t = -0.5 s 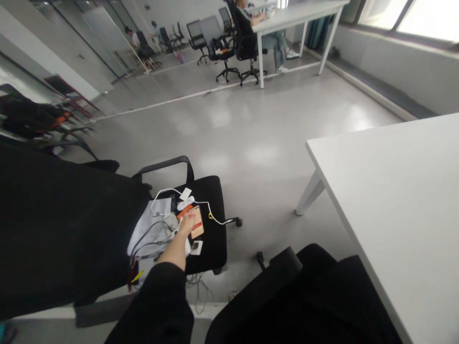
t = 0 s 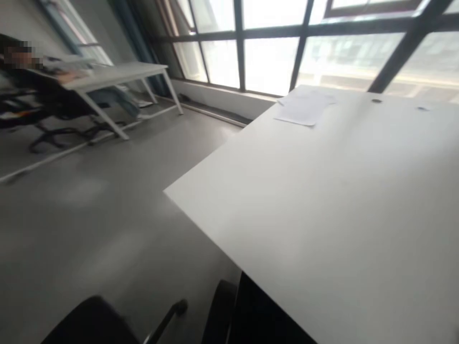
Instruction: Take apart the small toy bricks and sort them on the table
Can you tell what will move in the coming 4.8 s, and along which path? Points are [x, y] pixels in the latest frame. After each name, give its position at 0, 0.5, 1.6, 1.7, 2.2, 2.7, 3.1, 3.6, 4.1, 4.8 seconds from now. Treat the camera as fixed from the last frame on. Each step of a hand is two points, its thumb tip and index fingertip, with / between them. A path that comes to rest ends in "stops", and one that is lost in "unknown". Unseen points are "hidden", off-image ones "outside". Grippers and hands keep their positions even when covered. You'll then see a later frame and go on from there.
pile of small toy bricks: outside outside [354, 187] [331, 182] [321, 177] [319, 173] [317, 175] [322, 171] [331, 168] [339, 166]

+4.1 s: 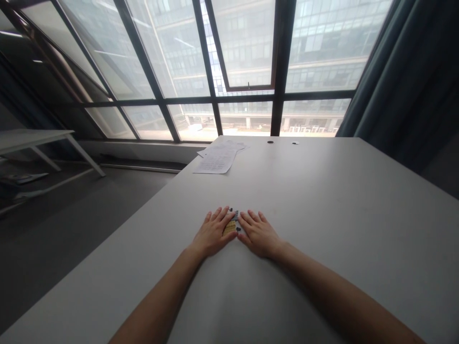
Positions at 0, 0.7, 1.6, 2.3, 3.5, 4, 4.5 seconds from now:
pile of small toy bricks: [233, 224] [238, 221] [234, 223] [238, 219] [299, 231] [291, 223] [293, 226]
left hand: [236, 233]/[235, 214] [241, 230]/[239, 210] outside/[298, 271] [239, 227]/[232, 205] [284, 242]/[285, 222] [269, 213]/[263, 199] [283, 228]/[282, 212]
right hand: [238, 236]/[237, 218] [250, 246]/[245, 231] outside/[321, 283] [278, 266]/[277, 233] [291, 249]/[294, 216] [287, 235]/[292, 207] [284, 221]/[282, 207]

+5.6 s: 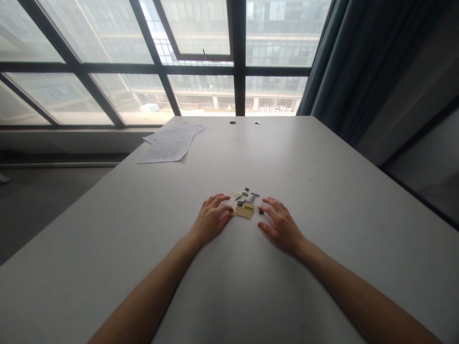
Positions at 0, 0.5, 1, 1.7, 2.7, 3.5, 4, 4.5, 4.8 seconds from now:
small square tan brick: hidden hidden [231, 211] [239, 228] [243, 230] [241, 233] [241, 236] [241, 231] [229, 231]
left hand: [231, 214]/[233, 213] [228, 222]/[228, 222] [230, 208]/[231, 210] [236, 227]/[238, 230] [241, 235]/[241, 233] [239, 235]/[240, 233] [237, 235]/[241, 235] [239, 234]/[240, 227] [228, 236]/[230, 229]
right hand: [261, 223]/[258, 209] [254, 232]/[250, 222] [250, 232]/[247, 222] [242, 225]/[239, 237] [246, 228]/[246, 230] [247, 238]/[244, 237] [241, 240]/[245, 235] [246, 234]/[247, 229] [252, 227]/[252, 224]

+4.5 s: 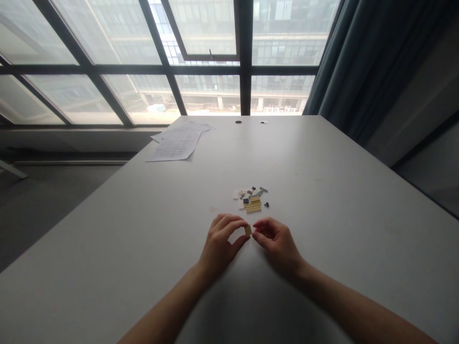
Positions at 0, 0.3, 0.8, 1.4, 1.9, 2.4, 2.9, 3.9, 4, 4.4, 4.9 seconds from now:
small square tan brick: [248, 230] [236, 230] [236, 232] [236, 232] [236, 232] [236, 232] [236, 232] hidden hidden hidden hidden
rectangular tan brick: [255, 202] [255, 202] [255, 202] [255, 202] [255, 202] [255, 202] [254, 198] [251, 232] stops
left hand: [246, 233]/[247, 226] [234, 234]/[236, 228] [235, 237]/[237, 229] [235, 236]/[237, 230] [234, 236]/[236, 229] [230, 236]/[235, 225] [228, 237]/[235, 229] [251, 238]/[253, 227] [250, 238]/[253, 226] [248, 241]/[252, 241] [247, 236]/[251, 233]
right hand: [254, 233]/[254, 228] [259, 226]/[259, 223] [259, 221]/[257, 216] [251, 213]/[246, 206] [258, 217]/[253, 212] [270, 197]/[264, 192] [263, 199]/[258, 199] [255, 231]/[252, 227] [254, 233]/[249, 230] [255, 234]/[257, 225] [257, 239]/[257, 233]

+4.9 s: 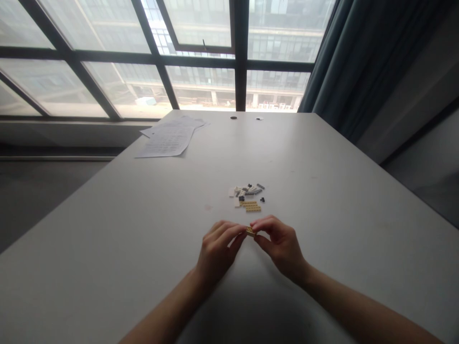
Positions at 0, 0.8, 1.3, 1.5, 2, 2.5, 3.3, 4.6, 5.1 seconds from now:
gray toy brick: [250, 193] [250, 193] [250, 193] [250, 193] [250, 193] [250, 208] [252, 238] [252, 239] [261, 229]
left hand: [243, 235]/[248, 232] [250, 242]/[250, 232] [249, 237]/[250, 236] [250, 240]/[251, 239] [248, 238]/[250, 231] [249, 237]/[249, 222] [251, 240]/[252, 237] [255, 250]/[256, 231] [254, 243]/[253, 222]
right hand: [254, 237]/[254, 232] [253, 236]/[256, 226] [258, 224]/[256, 217] [261, 221]/[258, 216] [256, 194]/[252, 191] [253, 211]/[251, 208] [258, 238]/[258, 235] [254, 243]/[254, 248] [259, 236]/[261, 220]

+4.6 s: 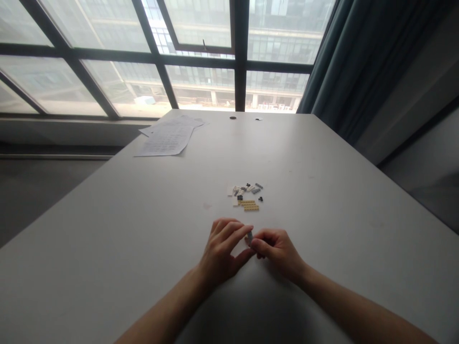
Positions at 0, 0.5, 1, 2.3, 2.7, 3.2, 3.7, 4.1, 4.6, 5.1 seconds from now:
gray toy brick: [250, 237] [259, 228] [257, 228] [254, 232] stops
left hand: [253, 248]/[254, 230] [252, 242]/[251, 221] [247, 238]/[249, 229] [246, 236]/[248, 228] [246, 236]/[248, 228] [249, 238]/[248, 226] [206, 207]/[205, 206] [214, 211]/[213, 211] [215, 212]/[216, 211] [222, 218]/[225, 220]
right hand: [251, 242]/[252, 247] [257, 235]/[259, 219] [259, 229]/[254, 226] [259, 238]/[249, 222] [256, 239]/[251, 227] [254, 240]/[252, 224] [271, 216]/[266, 214] [270, 217]/[266, 214] [257, 198]/[250, 191] [245, 188]/[240, 190]

